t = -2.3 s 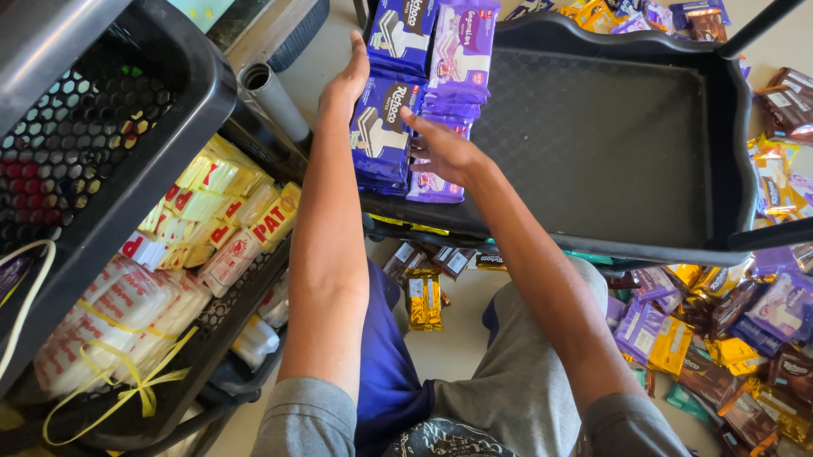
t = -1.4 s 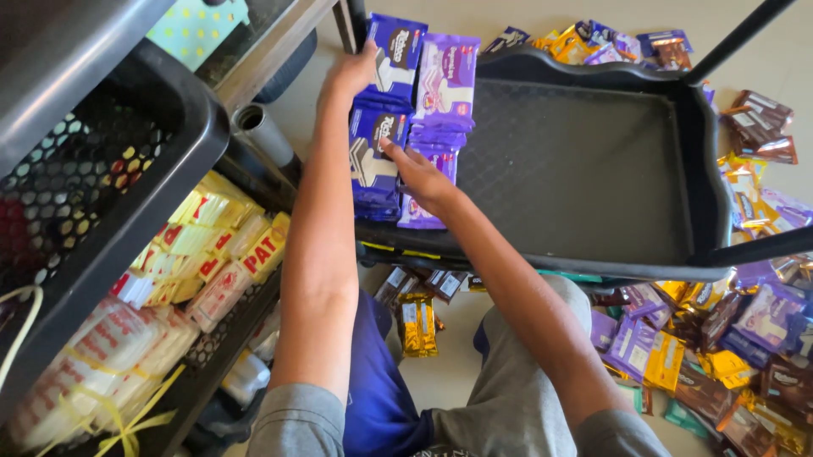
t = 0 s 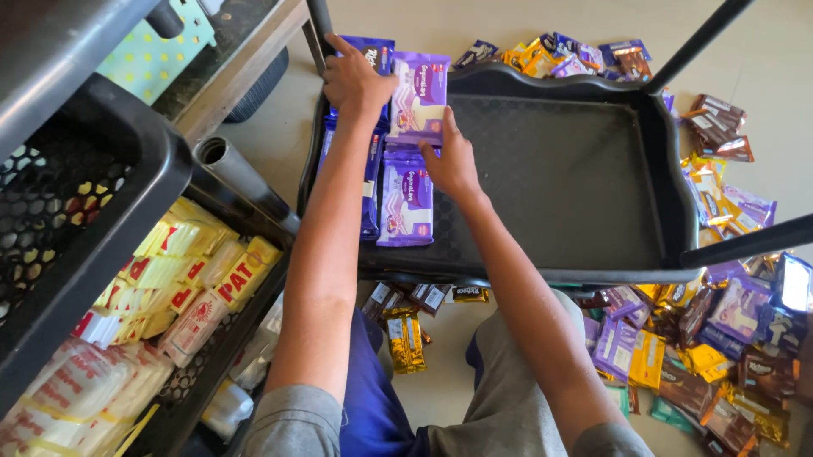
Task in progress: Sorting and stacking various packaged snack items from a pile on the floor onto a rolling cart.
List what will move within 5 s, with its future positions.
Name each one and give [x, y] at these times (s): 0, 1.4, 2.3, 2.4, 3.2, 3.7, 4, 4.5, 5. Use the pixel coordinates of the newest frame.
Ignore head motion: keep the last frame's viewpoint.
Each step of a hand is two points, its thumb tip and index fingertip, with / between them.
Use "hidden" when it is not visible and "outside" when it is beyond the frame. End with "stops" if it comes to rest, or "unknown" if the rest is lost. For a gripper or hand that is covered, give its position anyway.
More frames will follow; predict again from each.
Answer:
light purple wafer packet: [615, 348] [615, 348] [615, 348] [615, 348] [647, 327] [747, 341] [510, 230] [380, 185] [371, 168]
left hand: [396, 80]/[323, 32] [499, 237]/[499, 236] [522, 275]/[524, 270] [517, 286]/[518, 277] [512, 288]/[512, 275] [518, 303]/[536, 260] [460, 217]/[469, 210] [414, 173]/[432, 168] [434, 168]/[406, 138]
right hand: [424, 143]/[451, 106] [504, 381]/[522, 339] [576, 330]/[590, 329] [576, 318]/[590, 313] [561, 347]/[560, 342] [555, 351]/[541, 333] [524, 277]/[508, 259] [472, 176]/[478, 145] [450, 188]/[454, 157]

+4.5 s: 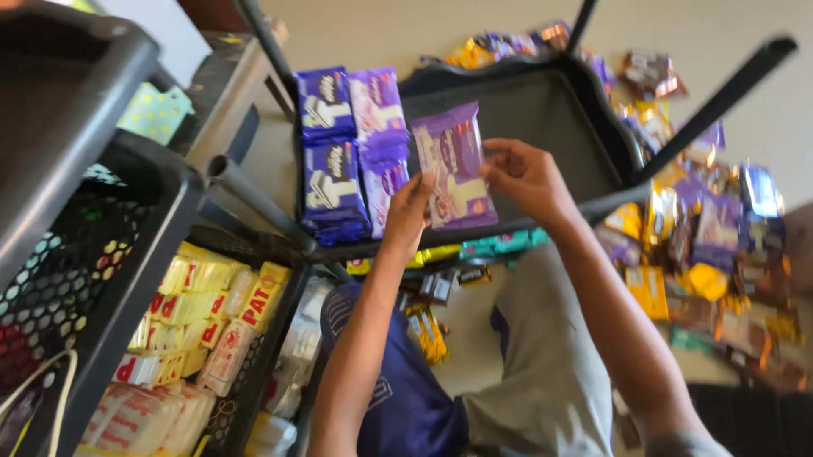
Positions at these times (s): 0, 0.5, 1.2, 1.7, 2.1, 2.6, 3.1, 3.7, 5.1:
light purple wafer packet: [452, 165] [440, 166] [442, 171] [422, 177] [417, 181] [418, 180] [409, 180] [406, 178] [411, 185]
left hand: [428, 181]/[441, 175] [443, 176]/[412, 154] [438, 192]/[409, 165] [442, 199]/[400, 169] [463, 226]/[430, 203] [466, 230]/[440, 226] [463, 232]/[435, 220] [464, 233]/[438, 220] [464, 224]/[438, 215]
right hand: [485, 171]/[483, 145] [461, 190]/[458, 163] [459, 192]/[457, 167] [440, 190]/[435, 171] [433, 194]/[437, 171] [429, 193]/[430, 168] [425, 200]/[426, 172] [427, 199]/[429, 179] [444, 347]/[441, 329]

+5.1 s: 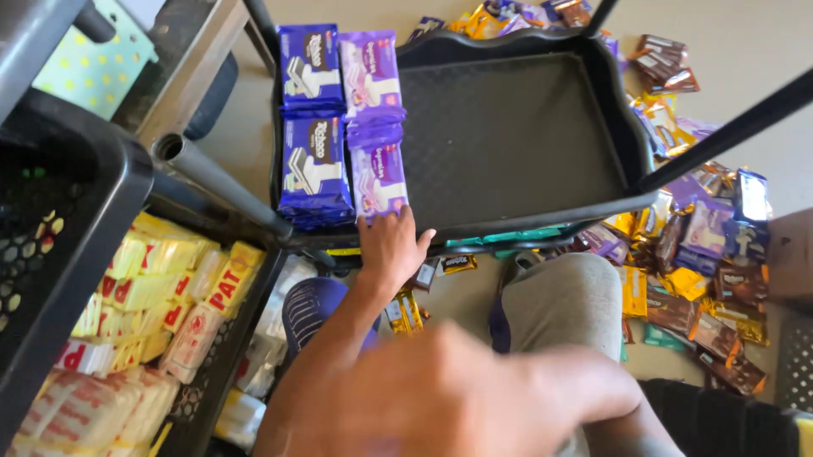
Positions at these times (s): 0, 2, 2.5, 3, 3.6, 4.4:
light purple wafer packet: hidden [579, 272] [579, 272] [579, 272] [579, 272] [569, 304]
left hand: [433, 234]/[405, 221] [428, 221]/[408, 204] [454, 219]/[445, 206] [500, 259]/[502, 244] [507, 283]/[511, 266] [518, 298]/[522, 278]

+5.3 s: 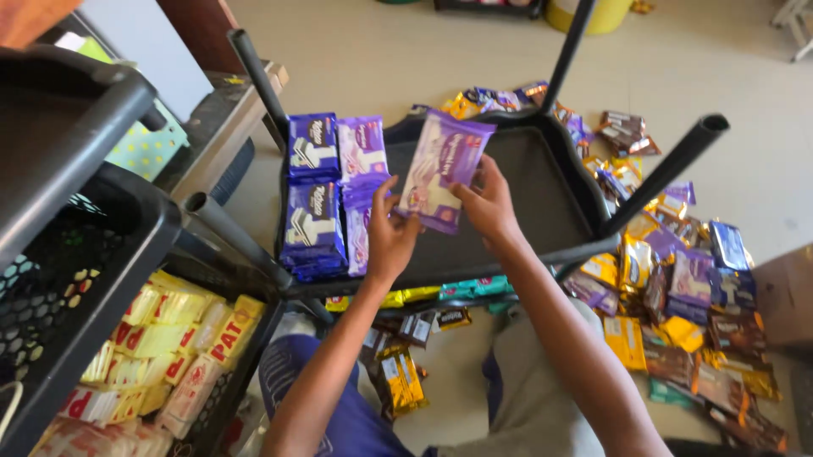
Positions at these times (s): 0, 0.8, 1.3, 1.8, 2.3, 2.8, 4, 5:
light purple wafer packet: [443, 170] [428, 175] [425, 170] [422, 173] [421, 177] [411, 190] [370, 212] [363, 210]
left hand: [417, 217]/[398, 181] [404, 210]/[405, 208] [405, 210]/[396, 196] [413, 215]/[412, 204] [414, 216]/[413, 209] [402, 225]/[387, 227] [410, 269]/[385, 234] [406, 270]/[381, 233]
right hand: [453, 186]/[465, 153] [441, 181]/[438, 165] [438, 178]/[434, 165] [435, 181]/[434, 161] [435, 184]/[431, 167] [428, 194]/[428, 175] [389, 229]/[392, 196] [384, 228]/[391, 222]

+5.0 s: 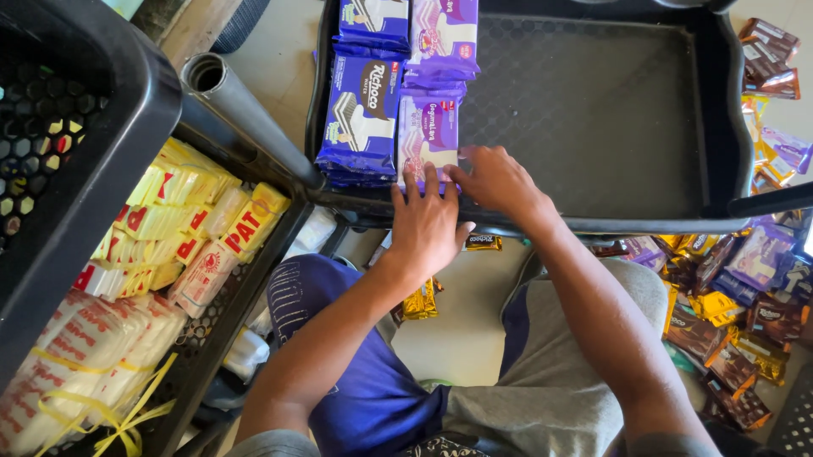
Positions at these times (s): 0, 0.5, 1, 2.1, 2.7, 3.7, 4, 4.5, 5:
light purple wafer packet: [427, 140] [430, 141] [430, 144] [372, 144] stops
left hand: [468, 229]/[445, 176] [467, 229]/[448, 178] [468, 231]/[448, 181] [492, 200]/[485, 183] [487, 219]/[488, 204] [496, 218]/[497, 202] [490, 224]/[491, 208] [491, 224]/[491, 208] [481, 221]/[485, 204]
right hand: [449, 169]/[461, 160] [456, 173]/[466, 131] [454, 175]/[464, 135] [484, 239]/[490, 225] [395, 293]/[405, 296] [431, 295]/[433, 285] [631, 225]/[618, 222] [610, 254]/[619, 261] [604, 240]/[618, 248]

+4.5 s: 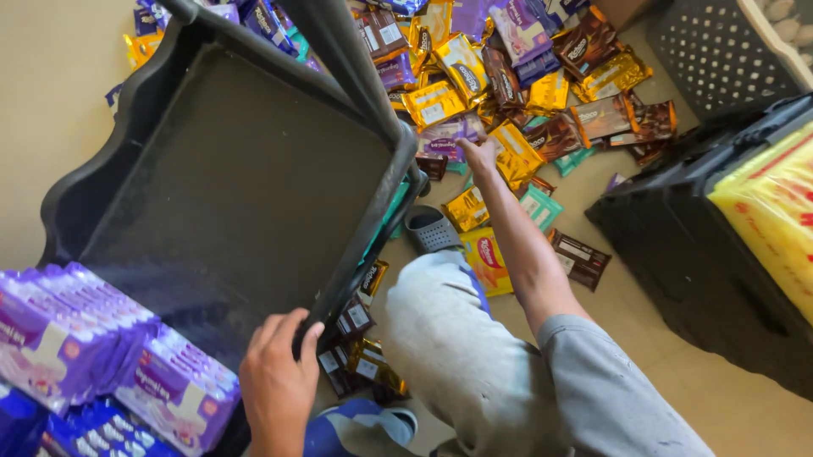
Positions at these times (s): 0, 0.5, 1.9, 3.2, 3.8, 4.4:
pair of light purple wafer packets: [450, 137] [442, 124] [444, 130] [434, 134] [499, 183] [508, 182]
left hand: [317, 326]/[302, 313] [313, 325]/[298, 308] [321, 310]/[298, 298] [316, 295]/[298, 297] [318, 290]/[299, 292] [309, 288]/[295, 297]
right hand: [458, 139]/[470, 132] [445, 133]/[461, 122] [451, 133]/[458, 126] [432, 145]/[446, 138] [506, 207]/[512, 202] [381, 134]/[390, 125]

